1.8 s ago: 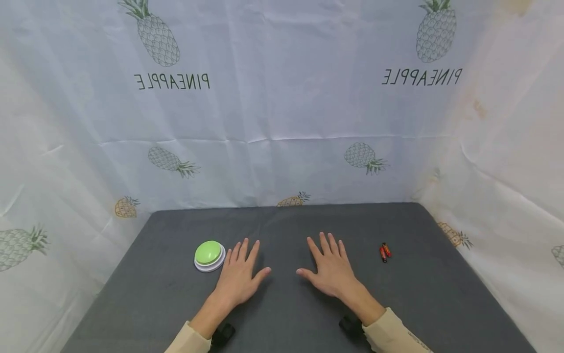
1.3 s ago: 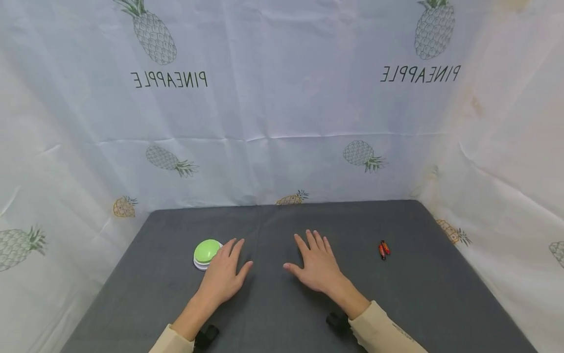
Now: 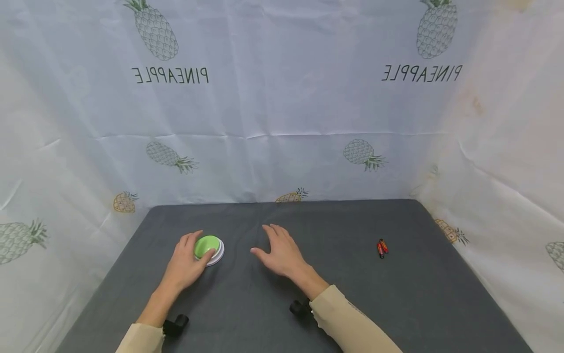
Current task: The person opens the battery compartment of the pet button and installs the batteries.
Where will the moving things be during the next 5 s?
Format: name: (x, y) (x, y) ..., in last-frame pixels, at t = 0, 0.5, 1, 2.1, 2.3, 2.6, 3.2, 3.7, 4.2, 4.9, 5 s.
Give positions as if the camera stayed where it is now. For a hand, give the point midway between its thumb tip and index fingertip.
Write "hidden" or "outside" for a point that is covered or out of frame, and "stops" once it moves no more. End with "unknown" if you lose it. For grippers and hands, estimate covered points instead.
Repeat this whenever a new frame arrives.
green and white pet button: (209, 249) (209, 249) (209, 250) (212, 254) (215, 255) (218, 256) (224, 256) (238, 253) (251, 250) (274, 250) (278, 249)
left hand: (204, 243) (202, 246) (201, 251) (206, 255) (208, 256) (212, 257) (217, 257) (231, 253) (245, 251) (268, 251) (272, 251)
right hand: (256, 239) (243, 241) (236, 243) (219, 256) (219, 256) (219, 257) (225, 256) (239, 252) (253, 249) (276, 249) (279, 249)

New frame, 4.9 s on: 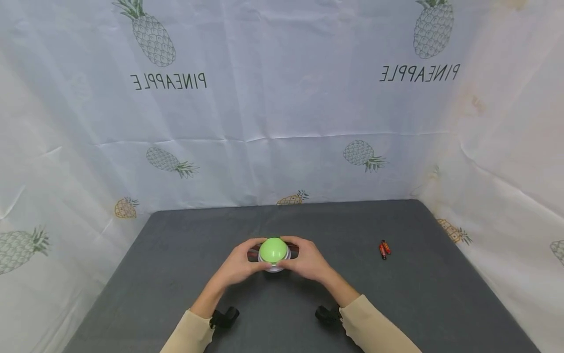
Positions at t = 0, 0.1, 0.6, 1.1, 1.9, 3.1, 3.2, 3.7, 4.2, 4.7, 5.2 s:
green and white pet button: (274, 253) (278, 252) (292, 251) (300, 252) stops
left hand: (269, 254) (272, 254) (288, 252) (297, 253) (295, 255) (293, 247) (294, 248) (295, 250) (298, 247) (301, 252) (301, 252)
right hand: (277, 252) (280, 252) (295, 251) (304, 251) (305, 250) (305, 249) (305, 249) (307, 245) (311, 243) (308, 246) (306, 246)

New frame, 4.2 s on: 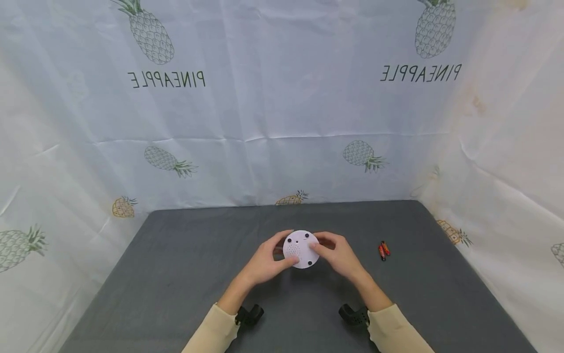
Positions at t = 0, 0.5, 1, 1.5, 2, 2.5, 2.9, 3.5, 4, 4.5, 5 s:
green and white pet button: (300, 249) (300, 251) (297, 250) (293, 247) (294, 247) (294, 247) (294, 247) (294, 246) (287, 244) stops
white battery cover: (306, 248) (305, 249) (302, 248) (299, 244) (300, 244) (301, 242) (301, 242) (311, 236) (321, 231) (324, 224) (328, 226)
right hand: (310, 244) (307, 247) (305, 247) (306, 246) (304, 247) (305, 248) (303, 248) (313, 237) (322, 231) (326, 223) (330, 225)

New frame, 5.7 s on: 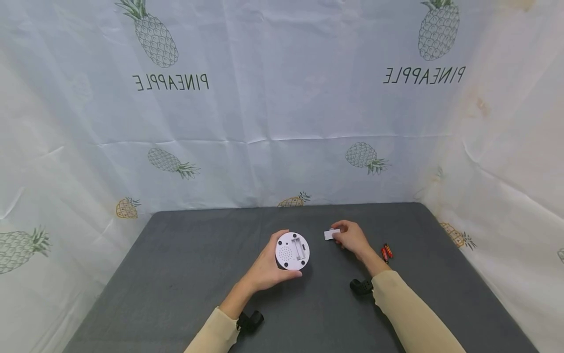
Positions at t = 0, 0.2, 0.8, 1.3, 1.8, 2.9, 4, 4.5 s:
right hand: (333, 233) (333, 234) (335, 237) (341, 239) (358, 243) (391, 248) (391, 253) (382, 250)

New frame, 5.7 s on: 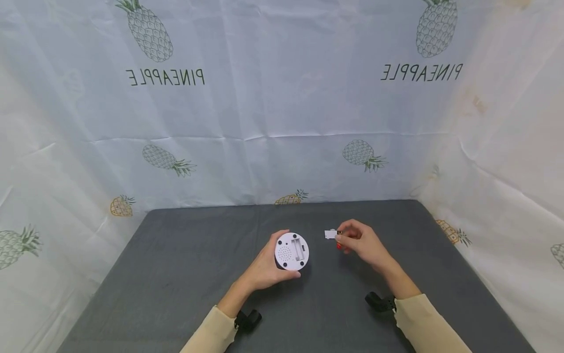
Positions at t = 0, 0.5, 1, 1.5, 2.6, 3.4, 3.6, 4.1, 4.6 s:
red and black battery: (339, 241) (326, 235) (313, 237) (305, 244) (298, 252) stops
right hand: (338, 237) (326, 230) (313, 234) (304, 241) (296, 246) (297, 244) (297, 245) (299, 245) (311, 249)

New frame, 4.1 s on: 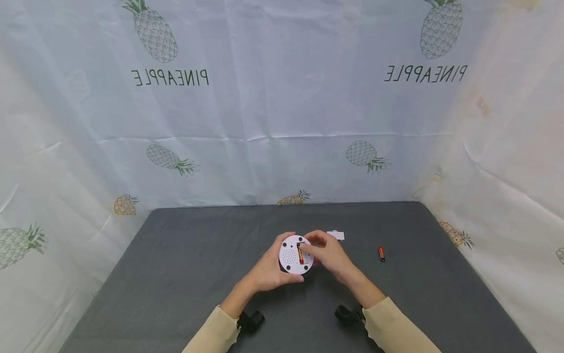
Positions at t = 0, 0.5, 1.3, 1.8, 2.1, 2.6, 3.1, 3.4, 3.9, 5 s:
red and black battery: (382, 254) (382, 254) hidden hidden hidden (381, 252) (376, 252) (366, 253) (345, 253) (312, 255)
right hand: (301, 246) (313, 250) (341, 255) (361, 254) (371, 253) (381, 256) (376, 257) (366, 257) (345, 259) (309, 261)

